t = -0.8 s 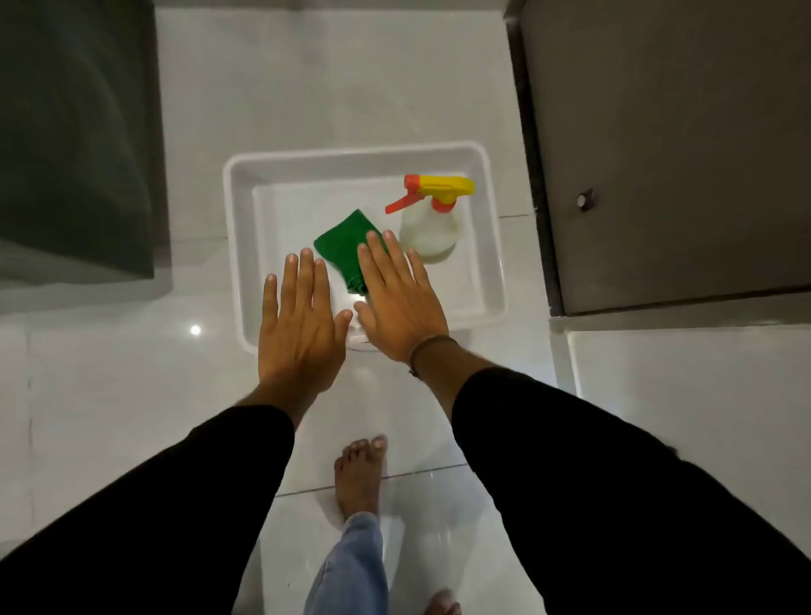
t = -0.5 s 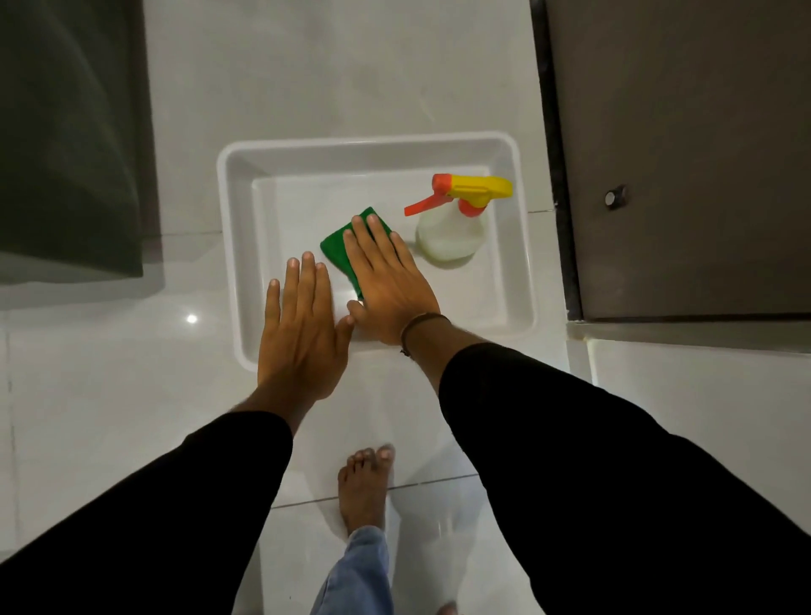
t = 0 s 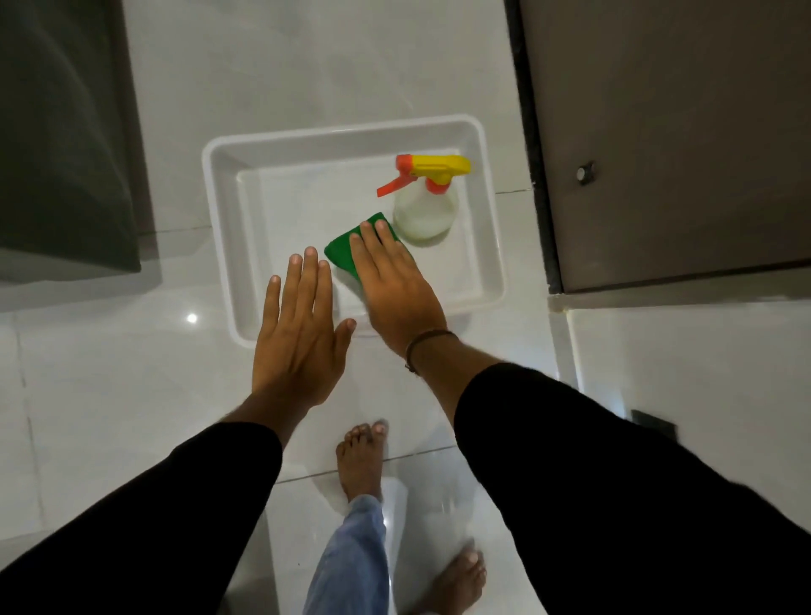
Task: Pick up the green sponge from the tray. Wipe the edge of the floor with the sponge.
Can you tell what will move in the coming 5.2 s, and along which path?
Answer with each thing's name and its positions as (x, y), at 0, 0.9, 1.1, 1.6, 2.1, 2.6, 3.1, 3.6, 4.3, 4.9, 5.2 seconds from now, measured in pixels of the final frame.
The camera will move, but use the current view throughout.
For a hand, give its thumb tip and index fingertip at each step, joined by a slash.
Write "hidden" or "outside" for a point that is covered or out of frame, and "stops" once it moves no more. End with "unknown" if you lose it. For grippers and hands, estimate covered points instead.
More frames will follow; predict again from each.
green sponge: (361, 246) (537, 406) (537, 378) (536, 366) (546, 379) (555, 427) (564, 483) (569, 524) (544, 380) (544, 374) (538, 337)
left hand: (342, 314)/(313, 264) (504, 416)/(493, 380) (502, 394)/(492, 361) (490, 389)/(484, 357) stops
right hand: (380, 266)/(366, 237) (538, 428)/(536, 396) (544, 397)/(540, 366) (530, 379)/(536, 354) (547, 395)/(548, 367) (542, 437)/(558, 416) (553, 498)/(568, 477) (558, 539)/(578, 519) (545, 389)/(547, 363) (542, 382)/(546, 354) (535, 351)/(542, 327)

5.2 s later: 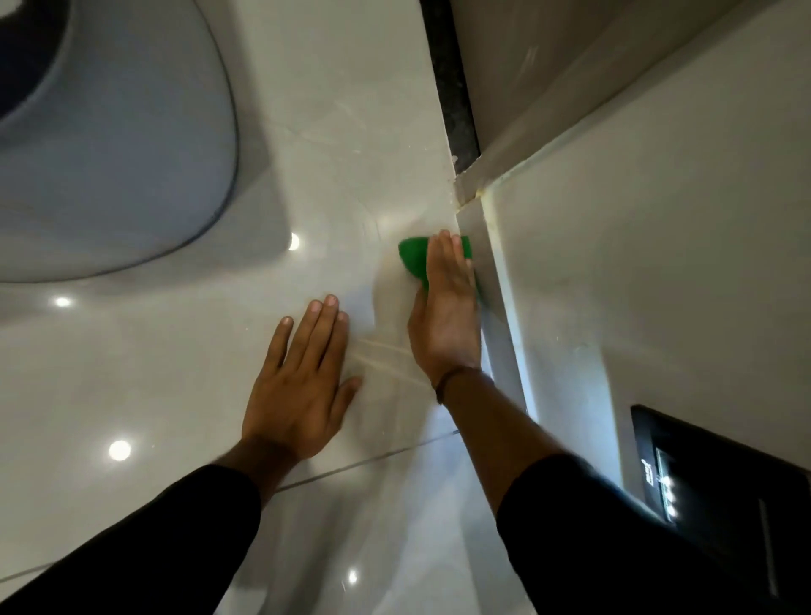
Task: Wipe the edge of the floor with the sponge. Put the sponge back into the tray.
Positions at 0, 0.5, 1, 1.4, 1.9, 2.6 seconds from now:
green sponge: (433, 259) (437, 272) (460, 373) (494, 528) (482, 559) hidden
left hand: (351, 369)/(332, 311) (352, 371)/(332, 311) (351, 372)/(333, 312) (349, 372)/(332, 312) (262, 473)/(230, 384) unknown
right hand: (435, 289)/(445, 238) (444, 317)/(450, 266) (471, 408)/(468, 351) (495, 555)/(503, 503) (478, 603)/(487, 537) unknown

